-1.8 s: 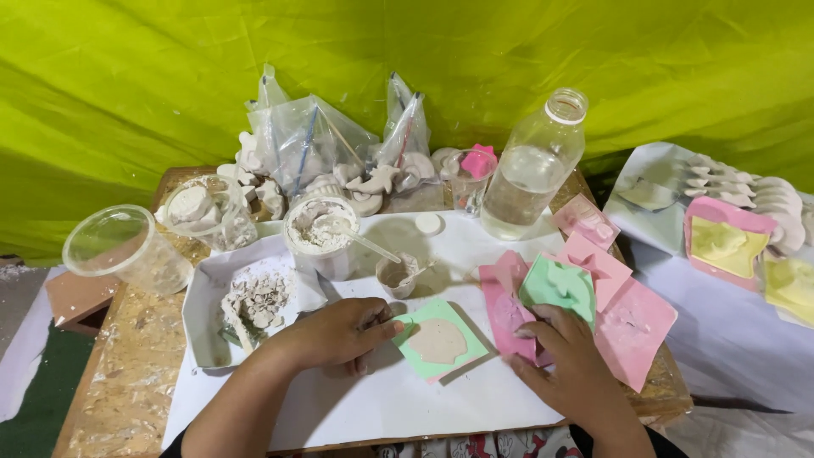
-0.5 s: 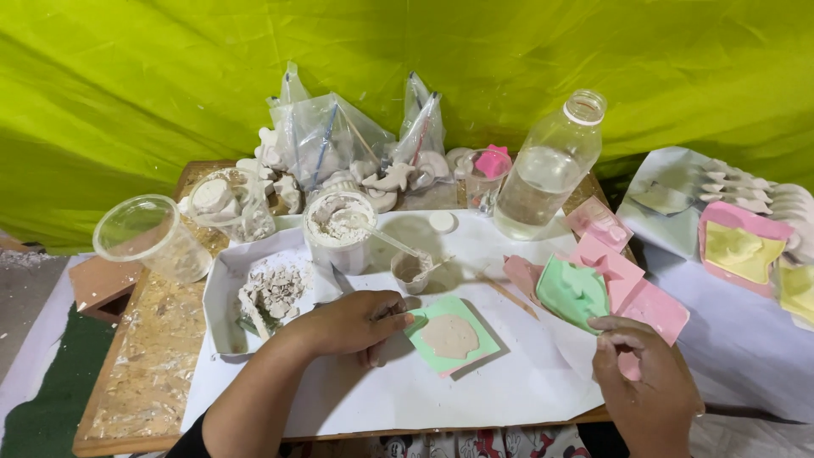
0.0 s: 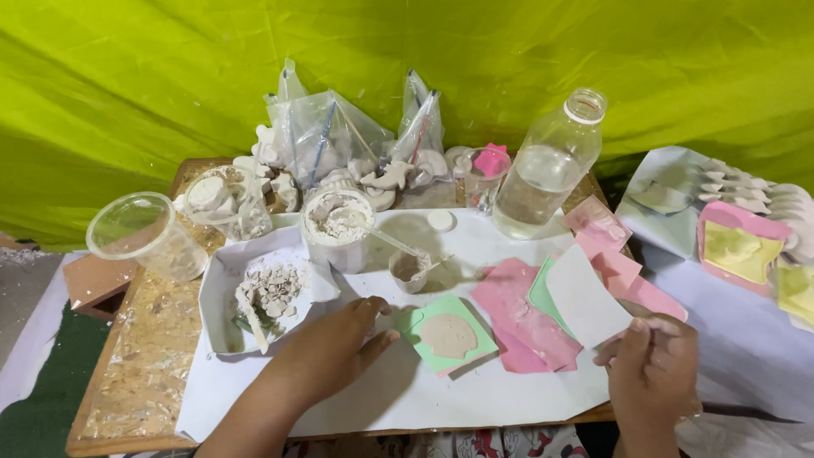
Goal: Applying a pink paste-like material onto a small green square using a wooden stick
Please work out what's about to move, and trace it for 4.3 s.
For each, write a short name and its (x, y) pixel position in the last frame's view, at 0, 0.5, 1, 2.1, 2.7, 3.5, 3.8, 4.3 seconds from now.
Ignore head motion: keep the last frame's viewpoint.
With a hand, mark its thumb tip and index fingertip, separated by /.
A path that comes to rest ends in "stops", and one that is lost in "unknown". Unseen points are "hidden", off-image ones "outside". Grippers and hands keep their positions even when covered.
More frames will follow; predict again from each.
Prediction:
white paper card: (585, 296) (562, 308) (552, 314) (548, 307) (510, 383) (474, 367) (470, 371) (477, 339)
left hand: (390, 335)/(384, 309) (372, 369)/(377, 339) (369, 362)/(355, 358) (375, 321)/(399, 295) (396, 319)/(413, 300) (408, 318)/(406, 312) stops
right hand: (635, 328)/(647, 326) (598, 327)/(608, 323) (611, 326)/(614, 321) (569, 329)/(588, 321) (538, 381)/(548, 366) (489, 381)/(499, 371) (490, 390)/(501, 378) (509, 352)/(522, 340)

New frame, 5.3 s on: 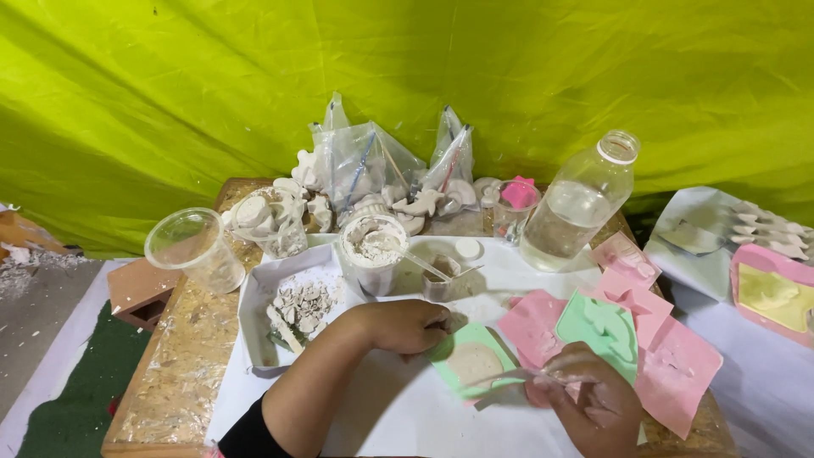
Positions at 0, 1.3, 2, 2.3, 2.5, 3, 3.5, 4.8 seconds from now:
white paper card: (509, 378) (508, 400) (526, 398) (528, 361) (505, 362) (512, 365) (513, 368) (510, 373)
green dolphin silicone mold: (599, 331) (599, 331) (599, 331) (599, 331) (599, 331) (602, 334) (631, 309) (593, 308)
pink paper sheet: (534, 327) (534, 327) (534, 327) (534, 327) (534, 327) (534, 327) (534, 327) (561, 350)
left hand: (433, 338)/(433, 348) (435, 344)/(427, 348) (433, 344)/(427, 347) (451, 361)/(454, 321) (462, 361)/(478, 341) (465, 349)/(469, 340) (465, 353)/(463, 343) (464, 356)/(459, 348)
right hand: (540, 385)/(552, 380) (533, 418)/(554, 414) (539, 405)/(549, 398) (547, 384)/(561, 372) (533, 389)/(544, 376) (601, 364)/(639, 330) (636, 337)/(661, 319) (588, 394)/(613, 361)

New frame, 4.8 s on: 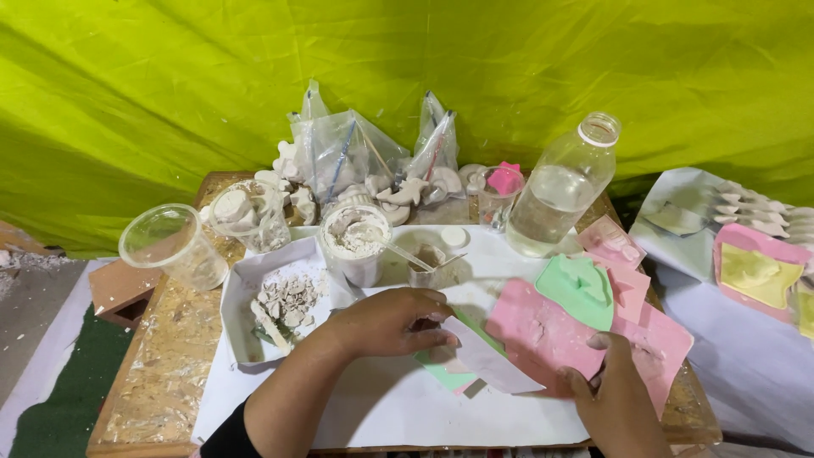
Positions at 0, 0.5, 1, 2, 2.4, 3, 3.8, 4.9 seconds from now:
white paper card: (491, 358) (492, 359) (497, 361) (503, 357) (507, 360) (515, 359) (530, 330) (500, 359)
pink paper sheet: (544, 335) (604, 389) (753, 366) (645, 359) stops
left hand: (446, 342)/(441, 335) (448, 343)/(442, 339) (458, 345)/(455, 338) (466, 338)/(468, 332) (463, 341)/(467, 335) (467, 340)/(474, 332) (410, 331)/(421, 310) (388, 352)/(411, 338)
right hand: (570, 377)/(594, 344) (651, 425)/(652, 384) (766, 410)/outside (620, 406)/(633, 418) (610, 407)/(690, 363) (563, 435)/(602, 356) (551, 362)/(569, 348) (523, 365)/(532, 362)

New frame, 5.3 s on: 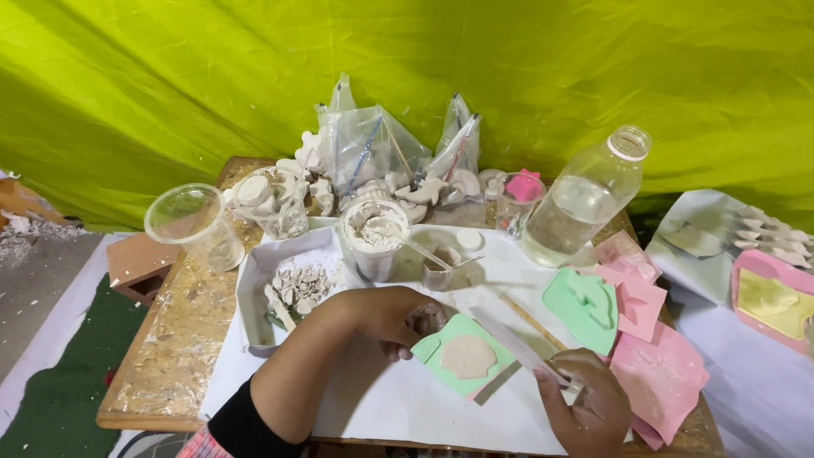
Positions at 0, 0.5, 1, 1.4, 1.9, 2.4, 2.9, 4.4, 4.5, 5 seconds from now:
white paper card: (513, 343) (484, 412) (518, 353) (511, 355) (501, 383) (510, 366) (522, 367) (512, 296) (525, 351) (517, 337)
left hand: (415, 351)/(433, 339) (418, 346)/(444, 337) (416, 342)/(443, 331) (410, 338)/(444, 330) (413, 337)/(444, 326) (414, 334)/(444, 332) (435, 329)/(418, 342) (429, 338)/(417, 342) stops
right hand: (538, 377)/(556, 367) (517, 423)/(528, 416) (539, 376)/(559, 369) (537, 386)/(550, 375) (532, 398)/(539, 388) (540, 386)/(556, 374) (579, 338)/(578, 328) (551, 292)/(558, 281) (560, 331)/(564, 312) (552, 318)/(559, 303)

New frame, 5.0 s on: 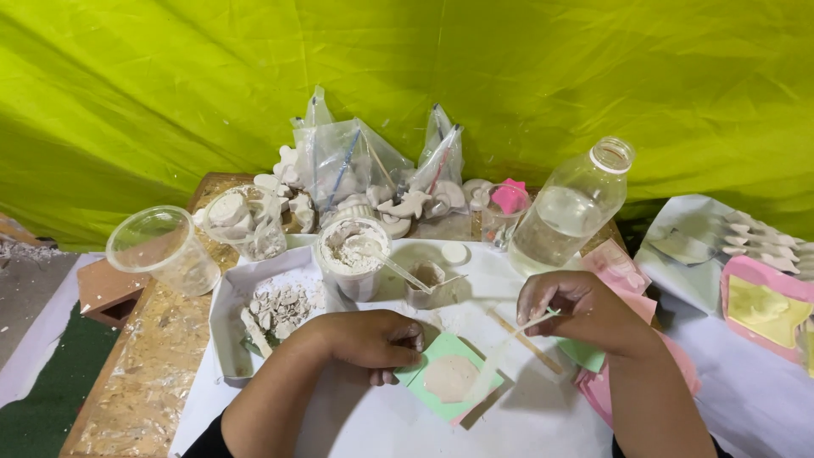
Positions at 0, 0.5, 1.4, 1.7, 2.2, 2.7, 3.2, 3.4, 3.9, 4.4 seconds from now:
white paper card: (502, 356) (519, 344) (498, 339) (493, 379) (482, 334) (488, 370) (482, 346) (481, 336) (491, 366) (483, 341)
right hand: (538, 335)/(544, 320) (544, 345)/(549, 329) (542, 330)/(549, 313) (546, 342)/(549, 326) (532, 337)/(542, 321) (527, 342)/(536, 327) (525, 352)/(541, 336) (520, 332)/(535, 318) (529, 365)/(540, 348) (525, 339)/(537, 324)

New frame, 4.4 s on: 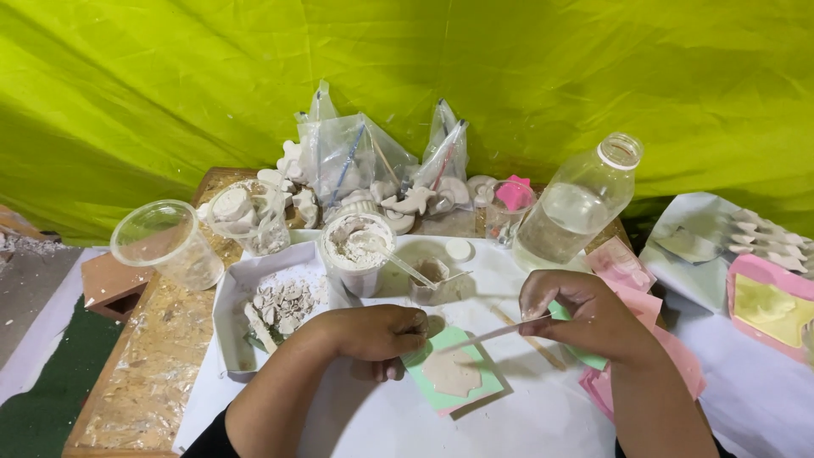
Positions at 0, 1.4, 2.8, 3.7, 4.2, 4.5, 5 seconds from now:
white paper card: (486, 337) (491, 362) (486, 357) (487, 342) (532, 398) (484, 403) (528, 405)
left hand: (415, 343)/(409, 350) (411, 344)/(406, 349) (413, 346)/(408, 353) (413, 380)/(411, 345) (409, 382)/(408, 347) (410, 387)/(408, 347) (407, 389)/(406, 348)
right hand: (528, 336)/(540, 320) (535, 364)/(550, 342) (532, 344)/(540, 326) (539, 356)/(560, 341) (550, 421)/(577, 421) (510, 439)/(529, 437) (539, 445)/(533, 432)

